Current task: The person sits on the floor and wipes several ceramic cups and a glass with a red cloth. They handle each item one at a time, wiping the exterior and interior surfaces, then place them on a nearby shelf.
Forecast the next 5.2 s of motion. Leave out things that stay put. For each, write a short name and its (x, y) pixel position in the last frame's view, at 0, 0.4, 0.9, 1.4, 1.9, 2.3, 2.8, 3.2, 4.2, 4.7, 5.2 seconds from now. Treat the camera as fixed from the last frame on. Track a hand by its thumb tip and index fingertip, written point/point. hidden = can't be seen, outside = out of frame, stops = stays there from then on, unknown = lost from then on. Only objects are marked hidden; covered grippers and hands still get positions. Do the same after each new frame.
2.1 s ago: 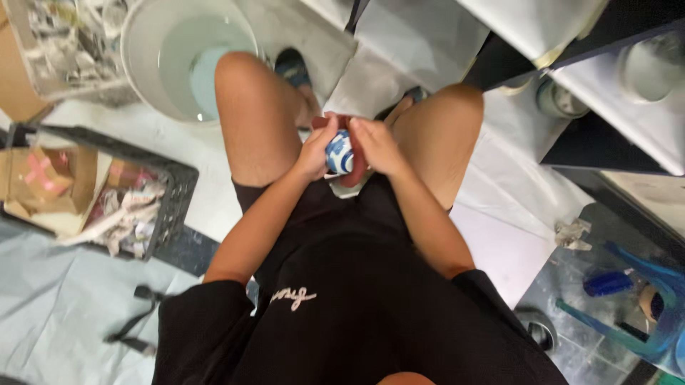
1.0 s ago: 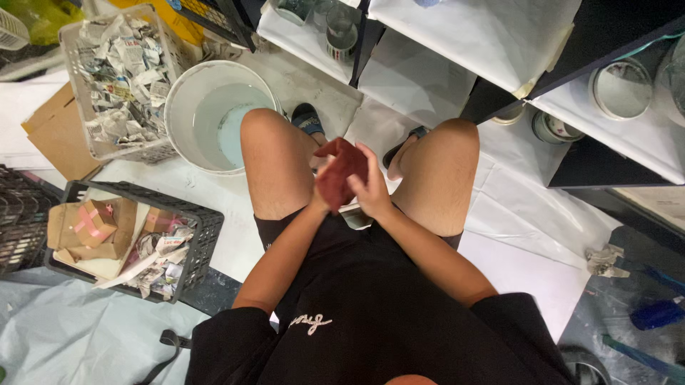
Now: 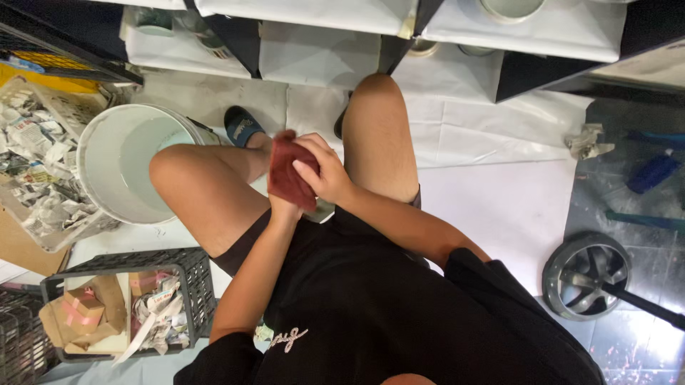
red cloth: (291, 173) (319, 152) (343, 157) (318, 168) (295, 167) (309, 175) (367, 171) (383, 172) (357, 165) (295, 159) (258, 160)
blue and white patterned cup: (307, 156) (302, 153) (326, 160) (284, 153) (256, 166) (277, 174) (401, 103) hidden hidden hidden hidden
light blue cup with white interior: hidden hidden hidden hidden hidden hidden hidden outside outside outside (228, 104)
left hand: (285, 157)/(293, 140) (314, 163)/(316, 168) (319, 171)/(311, 179) (253, 147)/(275, 143) (220, 170)/(265, 145) (242, 160)/(289, 153) (361, 147)/(390, 147) (379, 160)/(407, 159) (338, 154)/(366, 143) (281, 158)/(301, 155) (283, 177)/(254, 137)
right hand: (297, 164)/(295, 144) (318, 135)/(295, 132) (313, 142)/(299, 132) (305, 165)/(298, 141) (303, 155)/(292, 145) (304, 175)/(297, 141) (398, 134)/(402, 122) (417, 62)/(429, 49) (405, 90)/(419, 60) (299, 10)/outside (306, 130)/(278, 129)

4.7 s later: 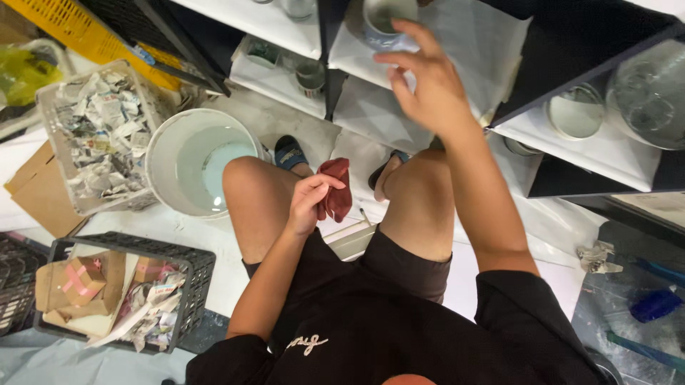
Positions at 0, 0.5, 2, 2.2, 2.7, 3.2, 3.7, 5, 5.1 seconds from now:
red cloth: (335, 189) (306, 181) (312, 200) (323, 189) (360, 152) (322, 194) (323, 179) (381, 120) (381, 116)
light blue cup with white interior: (386, 19) (321, 131) (198, 188) (190, 180) (266, 184) (304, 207) (307, 179) stops
left hand: (324, 186)/(340, 188) (324, 201)/(308, 162) (207, 202)/(183, 177) (196, 195)/(178, 176) (278, 215)/(261, 167) (299, 194)/(313, 173) (295, 172)/(316, 188) (289, 166)/(317, 182) (290, 167)/(317, 183)
right hand: (389, 79)/(381, 64) (366, 167)/(347, 160) (320, 210)/(312, 184) (324, 219)/(328, 181) (356, 180)/(355, 146) (333, 217)/(339, 215) (341, 202)/(327, 191) (413, 90)/(417, 104) (409, 88)/(412, 105)

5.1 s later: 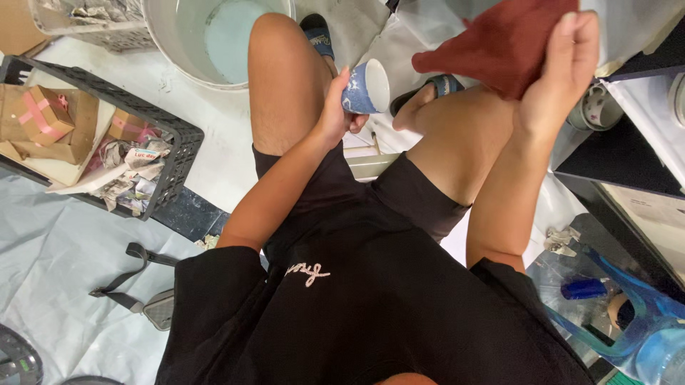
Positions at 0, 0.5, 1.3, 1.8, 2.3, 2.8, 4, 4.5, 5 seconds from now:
red cloth: (503, 45) (346, 122) (341, 125) (354, 118) (351, 101) (346, 77) (369, 123) (353, 75) (379, 90)
light blue cup with white interior: (366, 89) (360, 86) (326, 54) (249, 42) (222, 16) (255, 42) (366, 100) (362, 121) (358, 107)
left hand: (341, 69)/(366, 100) (333, 87)/(364, 89) (290, 50)/(324, 50) (237, 43)/(284, 42) (227, 14)/(255, 7) (226, 47)/(285, 34) (375, 102)/(420, 107) (339, 112)/(367, 101) (346, 95)/(382, 75)
right hand: (569, 19)/(552, 44) (367, 112)/(375, 94) (351, 116)/(352, 115) (341, 136)/(340, 131) (339, 133)/(341, 132) (348, 62)/(347, 70) (446, 99)/(441, 107) (416, 87)/(439, 93) (378, 190)/(375, 154)

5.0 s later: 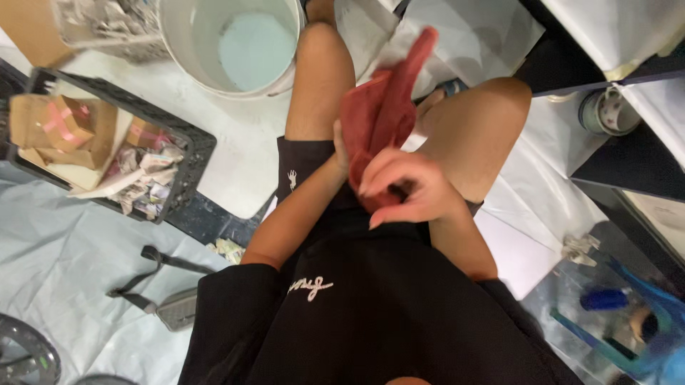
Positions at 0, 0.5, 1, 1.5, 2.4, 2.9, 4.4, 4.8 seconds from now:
red cloth: (380, 120) (383, 98) (390, 118) (398, 113) (374, 107) (390, 94) (444, 121) (362, 128)
light blue cup with white interior: (361, 118) (357, 102) (361, 111) hidden hidden (369, 103) (384, 113) (376, 93)
left hand: (347, 111)/(387, 88) (339, 99)/(394, 101) (357, 121)/(393, 101) (342, 113)/(391, 97) (352, 114)/(380, 75) (362, 97)/(377, 87) (362, 100)/(386, 91) (370, 109)/(386, 97)
right hand: (376, 226)/(374, 189) (372, 145)/(383, 120) (399, 147)/(401, 133) (398, 135)/(398, 125) (388, 132)/(382, 120) (390, 134)/(394, 124) (479, 124)/(481, 113) (370, 172)/(372, 130)

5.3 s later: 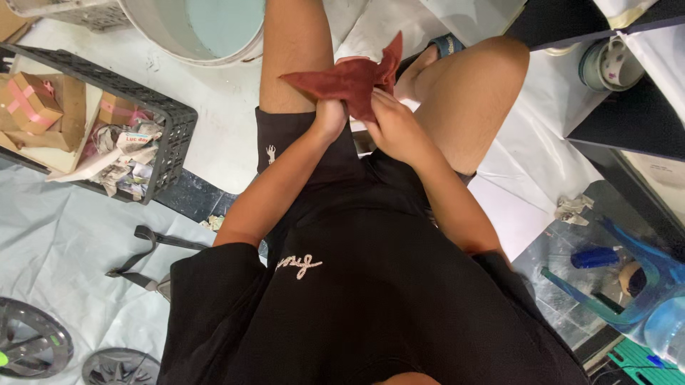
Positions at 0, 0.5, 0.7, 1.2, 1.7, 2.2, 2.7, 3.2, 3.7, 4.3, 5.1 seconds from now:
red cloth: (351, 81) (367, 79) (365, 81) (368, 107) (382, 97) (353, 100) (326, 137) (336, 123) (343, 138) (388, 142) (401, 138)
light blue cup with white interior: (349, 62) (369, 60) (377, 59) (380, 80) (384, 72) (368, 72) (318, 101) (331, 90) (337, 106) (386, 130) (405, 103)
left hand: (343, 74)/(363, 71) (369, 102)/(366, 74) (352, 85)/(356, 67) (378, 105)/(383, 74) (382, 107)/(378, 59) (371, 91)/(373, 67) (306, 100)/(324, 91) (313, 83)/(356, 80) (329, 106)/(354, 97) (381, 167)/(379, 117) (376, 93)/(392, 112)
right hand: (359, 121)/(359, 97) (366, 112)/(374, 96) (371, 111)/(375, 102) (385, 114)/(386, 107) (381, 111)/(385, 106) (372, 117)/(370, 115) (352, 149)/(341, 121) (340, 143)/(351, 132) (346, 143)/(348, 130) (414, 128)/(404, 119) (420, 141)/(413, 122)

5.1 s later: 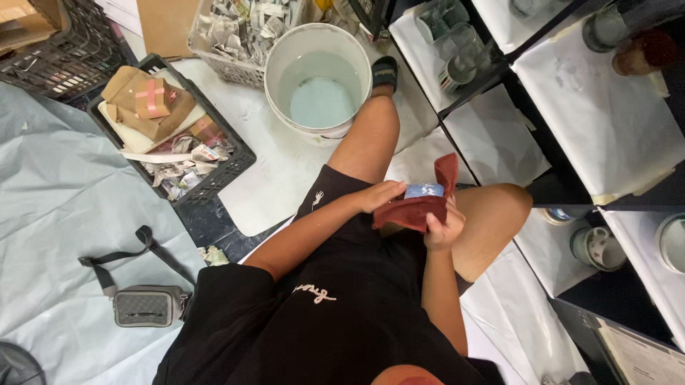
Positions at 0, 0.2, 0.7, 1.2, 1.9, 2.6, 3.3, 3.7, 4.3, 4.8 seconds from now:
red cloth: (415, 209) (417, 204) (428, 199) (421, 194) (414, 187) (410, 182) (384, 188) (388, 193) (401, 193) (395, 195)
light blue cup with white interior: (424, 192) (422, 187) (421, 184) (434, 183) (423, 173) (406, 159) (387, 174) (395, 181) (409, 178) (404, 183)
left hand: (404, 183)/(411, 204) (406, 188)/(412, 198) (409, 203)/(420, 174) (402, 191)/(412, 190) (405, 193)/(418, 173) (384, 161)/(405, 172) (385, 155)/(411, 169) (391, 159)/(408, 170) (409, 185)/(414, 175) (400, 170)/(413, 186)
right hand: (429, 213)/(427, 202) (425, 207)/(423, 199) (433, 196)/(428, 193) (437, 204)/(437, 194) (426, 196)/(427, 189) (430, 198)/(433, 180) (374, 212)/(388, 183) (389, 208)/(395, 192) (405, 202)/(410, 183) (403, 199)/(406, 192)

